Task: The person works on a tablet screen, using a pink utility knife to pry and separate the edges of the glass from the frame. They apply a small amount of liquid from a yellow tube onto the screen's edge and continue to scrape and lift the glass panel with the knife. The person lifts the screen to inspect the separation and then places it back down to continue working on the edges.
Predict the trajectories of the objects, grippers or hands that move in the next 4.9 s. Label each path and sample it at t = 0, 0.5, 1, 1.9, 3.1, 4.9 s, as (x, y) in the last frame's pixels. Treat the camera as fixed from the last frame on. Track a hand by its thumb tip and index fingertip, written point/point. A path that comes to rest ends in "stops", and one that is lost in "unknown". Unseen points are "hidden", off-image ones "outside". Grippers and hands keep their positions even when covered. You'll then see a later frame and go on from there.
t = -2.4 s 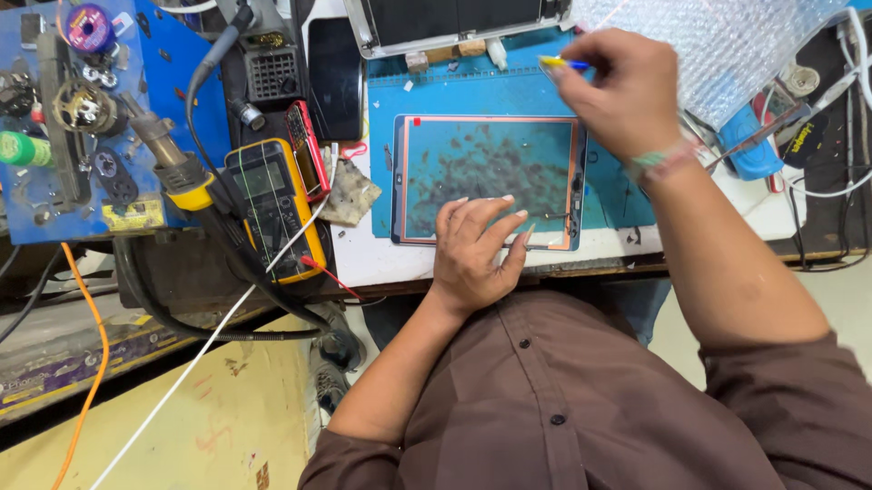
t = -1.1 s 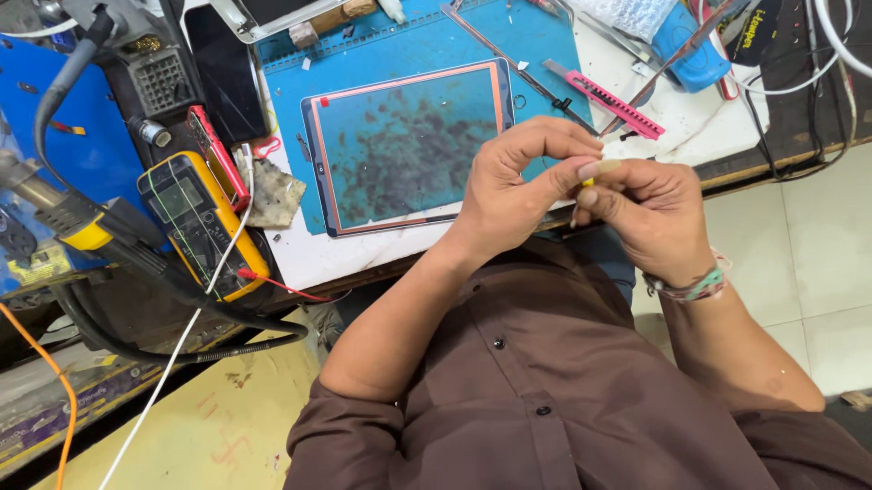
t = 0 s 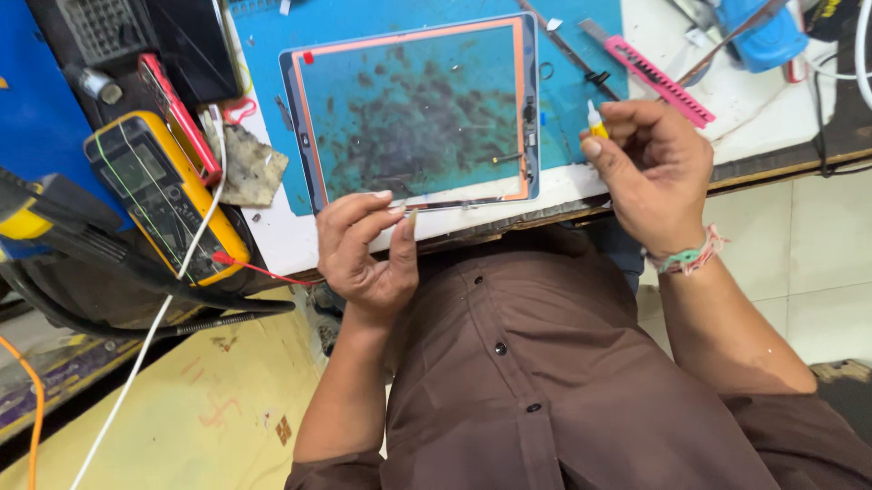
small yellow glue tube: (598, 128) (567, 105) (563, 97) (570, 83) (565, 93) (565, 91)
left hand: (410, 214)/(396, 211) (420, 215)/(406, 211) (429, 211)/(414, 211) stops
right hand: (593, 141)/(606, 116) (569, 103)/(574, 100) (579, 106)/(573, 97) (581, 86)/(581, 78) (579, 92)/(572, 91) (581, 91)/(575, 90)

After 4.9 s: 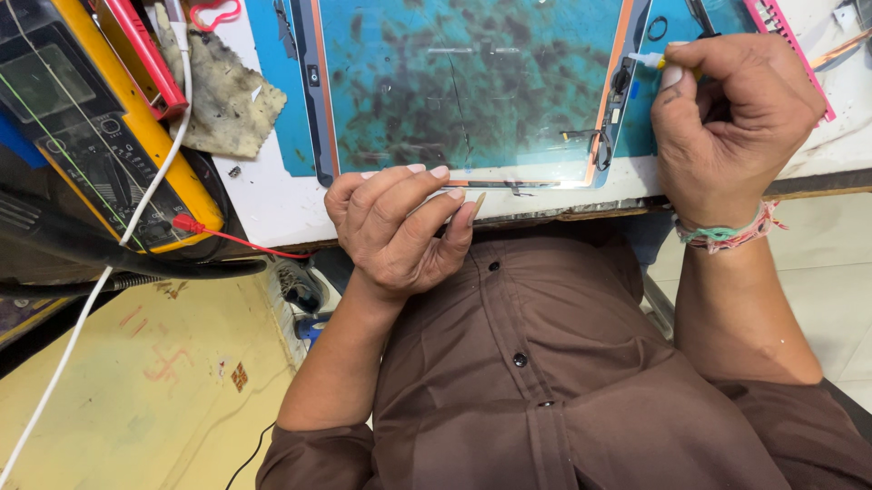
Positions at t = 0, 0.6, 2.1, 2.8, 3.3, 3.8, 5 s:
small yellow glue tube: (659, 61) (660, 62) (658, 137) (527, 215) (497, 176) (505, 169) (507, 169)
pink utility knife: (774, 24) (774, 24) (774, 24) (774, 24) (752, 51) hidden hidden
thin metal needle: hidden hidden (708, 89) (708, 89) (690, 68) (673, 47) (652, 54)
left hand: (476, 200)/(457, 198) (476, 200)/(457, 198) (517, 229)/(498, 211) (547, 245)/(532, 223) (522, 194)/(506, 181) (530, 186)/(512, 173) (533, 187)/(514, 174)
right hand: (680, 65)/(674, 63) (681, 65)/(675, 63) (670, 149)/(676, 143) (636, 177)/(636, 160) (770, 86)/(784, 50) (759, 104)/(725, 70) (747, 105)/(694, 79)

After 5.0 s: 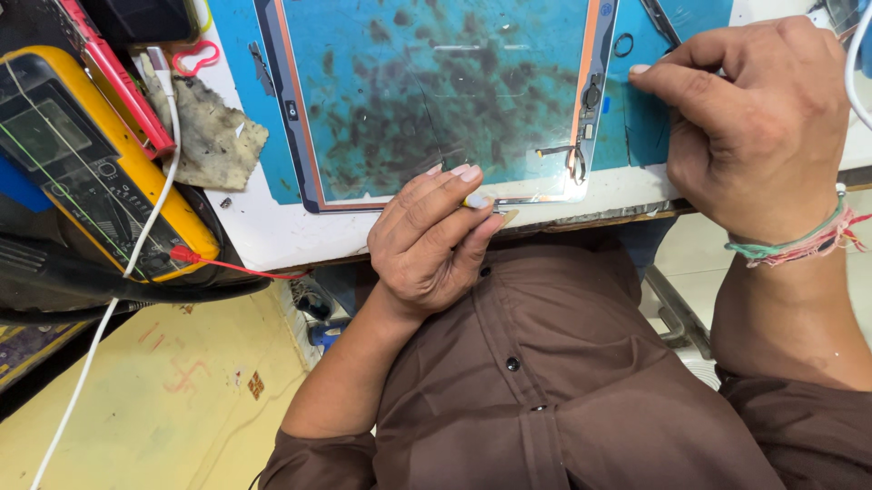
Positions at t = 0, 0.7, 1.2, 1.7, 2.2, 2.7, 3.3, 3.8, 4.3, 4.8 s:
small yellow glue tube: (476, 200) (476, 202) (477, 203) (478, 206) (477, 206) (478, 208) (514, 231) (554, 264) (559, 243) (632, 112)
thin metal needle: (617, 73) (615, 75) (619, 78) (619, 82) (620, 83) (621, 94) (666, 99) stops
left hand: (503, 216)/(482, 205) (503, 219)/(483, 206) (504, 219)/(484, 208) (504, 221)/(485, 210) (505, 222)/(485, 211) (504, 222)/(484, 212) (535, 265)/(523, 242) (568, 305)/(564, 284) (574, 301)/(571, 272) (484, 219)/(461, 206)
right hand: (721, 117)/(661, 96) (717, 119)/(661, 97) (720, 120)/(665, 102) (714, 125)/(660, 102) (714, 126)/(661, 105) (716, 132)/(666, 108) (603, 228)/(590, 198) (587, 252)/(548, 238) (597, 234)/(569, 234) (644, 117)/(654, 107)

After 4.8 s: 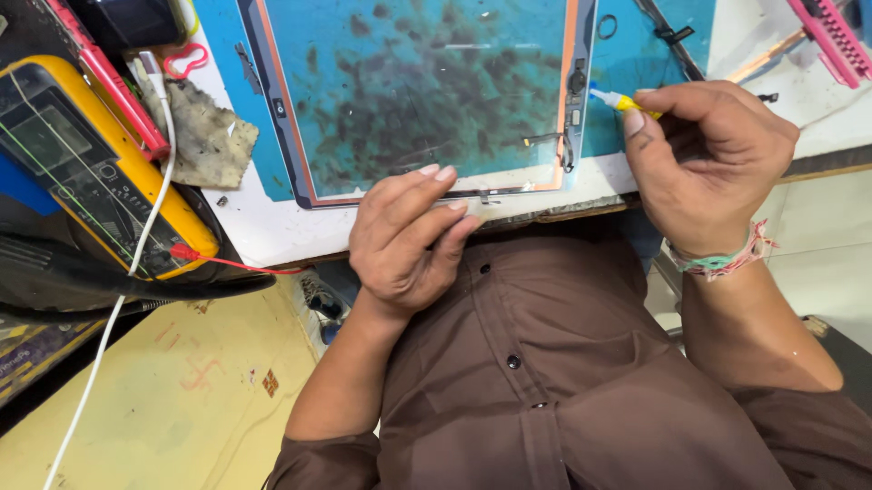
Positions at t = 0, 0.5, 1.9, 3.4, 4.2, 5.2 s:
small yellow glue tube: (625, 103) (618, 107) (621, 105) (650, 133) (529, 219) hidden
left hand: (479, 214)/(455, 202) (490, 213)/(467, 201) (490, 212)/(470, 198) (456, 207)/(451, 192) (485, 222)/(497, 205) (416, 231)/(351, 198)
right hand: (637, 108)/(647, 98) (627, 110)/(636, 102) (631, 109)/(638, 97) (649, 147)/(658, 135) (542, 226)/(547, 207) unknown

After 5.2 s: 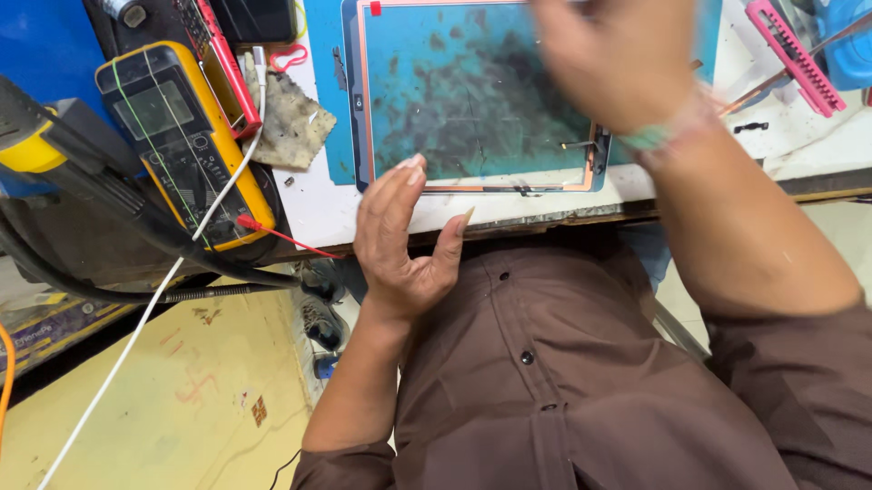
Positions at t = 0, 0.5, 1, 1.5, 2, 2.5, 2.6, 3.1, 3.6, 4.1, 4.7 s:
pink utility knife: (793, 57) (787, 72) (791, 116) (636, 275) (701, 223) (676, 182) (671, 182) (666, 185) stops
left hand: (465, 214)/(421, 173) (504, 206)/(452, 138) (506, 205)/(455, 143) (507, 203)/(455, 142) (501, 200)/(452, 142) stops

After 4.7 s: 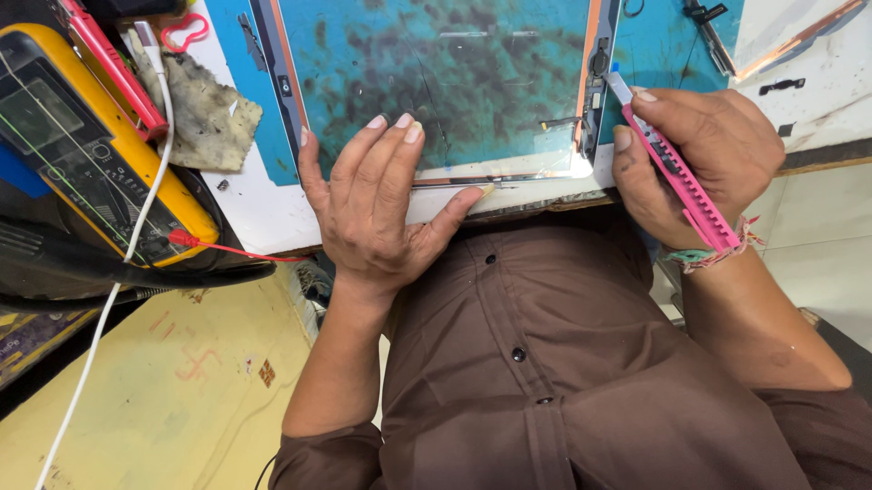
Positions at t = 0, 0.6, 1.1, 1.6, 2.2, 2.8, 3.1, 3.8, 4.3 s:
tablet glass panel: (439, 68) (439, 68) (439, 68) (439, 68) (439, 68) (439, 68) (439, 68) (431, 92) (448, 97)
pink utility knife: (677, 173) (683, 176) (700, 135) (699, 133) (806, 55) (696, 44) stops
left hand: (478, 185)/(415, 131) (480, 187)/(417, 133) (479, 185)/(418, 131) (483, 185)/(420, 131) (481, 185)/(423, 130) (503, 215)/(461, 141) (515, 224)/(480, 147) (478, 205)/(505, 176) (479, 213)/(507, 182)
right hand: (628, 126)/(640, 100) (629, 130)/(643, 108) (651, 101)/(659, 71) (646, 102)/(654, 69) (761, 45)/(761, 62) (613, 224)/(587, 189) (616, 215)/(595, 174) (642, 146)/(597, 148) (642, 110)/(588, 124)

